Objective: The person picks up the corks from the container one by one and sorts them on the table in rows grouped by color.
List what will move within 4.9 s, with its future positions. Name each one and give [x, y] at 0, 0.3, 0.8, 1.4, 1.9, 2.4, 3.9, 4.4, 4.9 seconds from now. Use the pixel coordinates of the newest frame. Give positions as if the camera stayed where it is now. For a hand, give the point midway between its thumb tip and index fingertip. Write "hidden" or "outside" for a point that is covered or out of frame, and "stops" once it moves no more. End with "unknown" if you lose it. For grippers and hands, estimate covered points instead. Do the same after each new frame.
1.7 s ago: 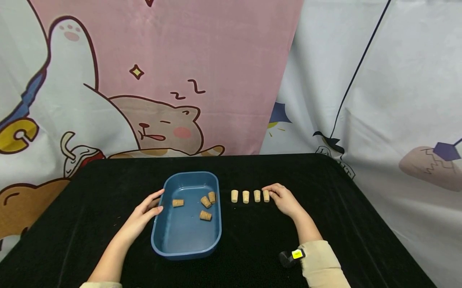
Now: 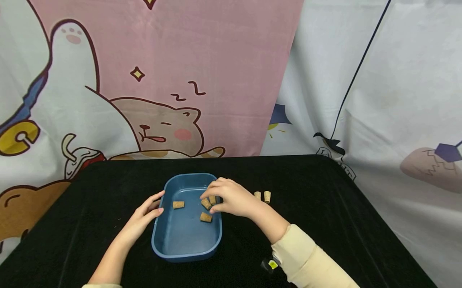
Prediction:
brown cork: [206, 218] [206, 218] [206, 218] [205, 218] [202, 213] [203, 201] [235, 213] [236, 216] [237, 217]
right hand: [210, 207] [207, 210] [207, 218] [209, 221] [205, 216] [206, 204] [239, 214] [240, 218] [240, 213]

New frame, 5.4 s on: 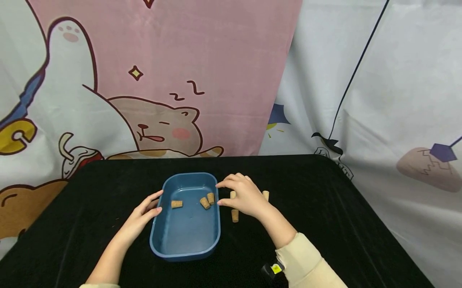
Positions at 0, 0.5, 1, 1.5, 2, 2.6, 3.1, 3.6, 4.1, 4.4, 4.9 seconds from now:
brown cork: [205, 203] [205, 203] [205, 203] [204, 203] [204, 203] [203, 198] [208, 193] [220, 197] [236, 202] [244, 206] [246, 213]
right hand: [222, 196] [209, 198] [206, 202] [207, 206] [206, 205] [205, 199] [211, 194] [224, 198] [240, 203] [249, 209] [251, 214]

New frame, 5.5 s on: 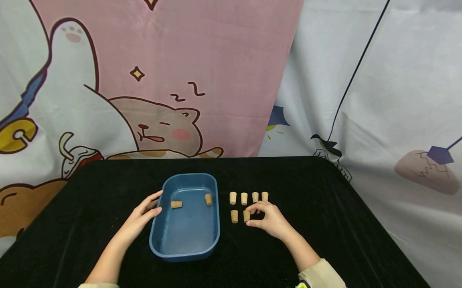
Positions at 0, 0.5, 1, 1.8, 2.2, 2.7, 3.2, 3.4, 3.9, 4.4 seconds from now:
brown cork: [209, 199] [209, 199] [209, 199] [209, 199] [209, 199] [207, 199] [207, 199] [207, 197] [210, 190] [214, 187]
right hand: [251, 218] [248, 207] [228, 197] [212, 198] [211, 198] [213, 199] [212, 198] [211, 196] [213, 190] [217, 188]

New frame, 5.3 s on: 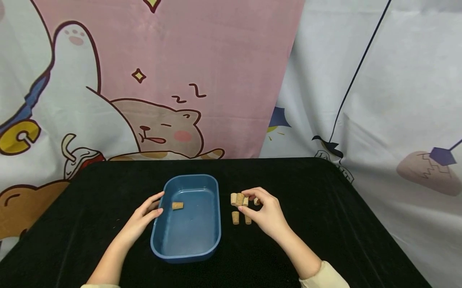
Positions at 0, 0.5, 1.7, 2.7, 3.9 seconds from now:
brown cork: [240, 199] [253, 208] [259, 217] stops
right hand: [245, 202] [259, 209] [265, 218] [246, 204] [188, 199]

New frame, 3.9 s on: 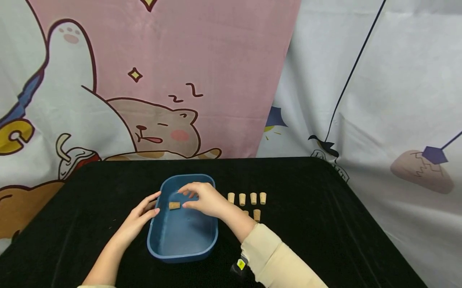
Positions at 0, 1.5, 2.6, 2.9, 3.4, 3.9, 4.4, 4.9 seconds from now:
brown cork: [174, 206] [174, 207] [179, 197] [182, 193] [191, 194] [208, 202] [235, 204] [259, 205]
right hand: [185, 199] [177, 207] [183, 197] [186, 194] [194, 196] [212, 204] [239, 206] [263, 207]

